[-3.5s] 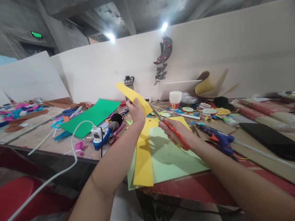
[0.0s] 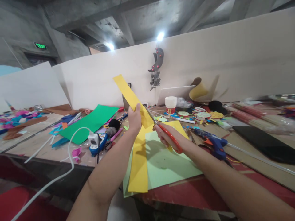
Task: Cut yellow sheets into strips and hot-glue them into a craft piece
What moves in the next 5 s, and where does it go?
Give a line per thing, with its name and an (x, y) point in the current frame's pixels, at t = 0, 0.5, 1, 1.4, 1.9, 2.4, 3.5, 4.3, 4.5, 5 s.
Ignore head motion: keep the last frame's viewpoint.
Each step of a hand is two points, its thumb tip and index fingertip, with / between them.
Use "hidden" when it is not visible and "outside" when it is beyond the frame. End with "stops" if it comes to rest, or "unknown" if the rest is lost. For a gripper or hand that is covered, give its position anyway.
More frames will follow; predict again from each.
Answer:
yellow foam strip: (132, 100) (135, 101) (134, 102) (137, 103) (135, 104) (140, 104) (142, 108) (141, 108) (141, 108) (137, 107)
left hand: (140, 103)/(138, 104) (141, 104)/(140, 105) (141, 104)/(140, 105) (140, 104)/(140, 105) (138, 105)/(139, 106) (144, 106)/(144, 108) (140, 104)/(141, 107) (140, 106)/(140, 108) (140, 106)/(139, 109) (136, 105)/(136, 106)

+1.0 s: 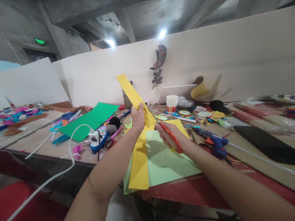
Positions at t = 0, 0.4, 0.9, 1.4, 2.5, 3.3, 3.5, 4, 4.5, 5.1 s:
yellow foam strip: (136, 99) (138, 101) (136, 102) (141, 102) (143, 106) (142, 106) (142, 106) (138, 105) (143, 105) (143, 107)

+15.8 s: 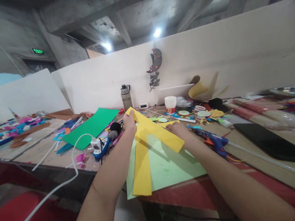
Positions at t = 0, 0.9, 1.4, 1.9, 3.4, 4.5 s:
yellow foam strip: (154, 128) (153, 120) (145, 122) (147, 114) (145, 117) (141, 113)
left hand: (134, 109)/(133, 110) (146, 111)/(150, 112) (141, 112)/(143, 111) (147, 114)/(148, 110) (142, 114)/(144, 111) (153, 112)/(154, 109)
right hand: (168, 130)/(168, 131) (159, 129)/(158, 132) (154, 133)/(158, 139) (159, 127)/(160, 130) (159, 124)/(156, 117) (166, 113)/(168, 116)

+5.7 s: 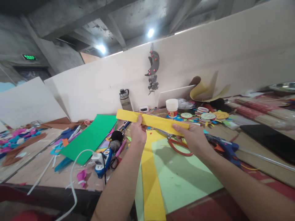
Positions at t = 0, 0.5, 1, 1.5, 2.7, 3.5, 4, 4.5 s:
yellow foam strip: (153, 121) (148, 120) (155, 123) (154, 122) (163, 124) (167, 122) (168, 120) (168, 126)
left hand: (141, 114)/(141, 113) (157, 120)/(156, 118) (154, 120)/(156, 118) (144, 116)/(149, 115) (167, 131)/(166, 127) (163, 130)/(164, 126) (152, 130)/(154, 125) (162, 138)/(161, 125)
right hand: (172, 125)/(173, 128) (168, 129)/(173, 114) (168, 130)/(166, 127) (172, 125)/(171, 123) (176, 123)/(178, 124) (182, 116)/(183, 118) (189, 113)/(189, 113) (180, 120)/(183, 123)

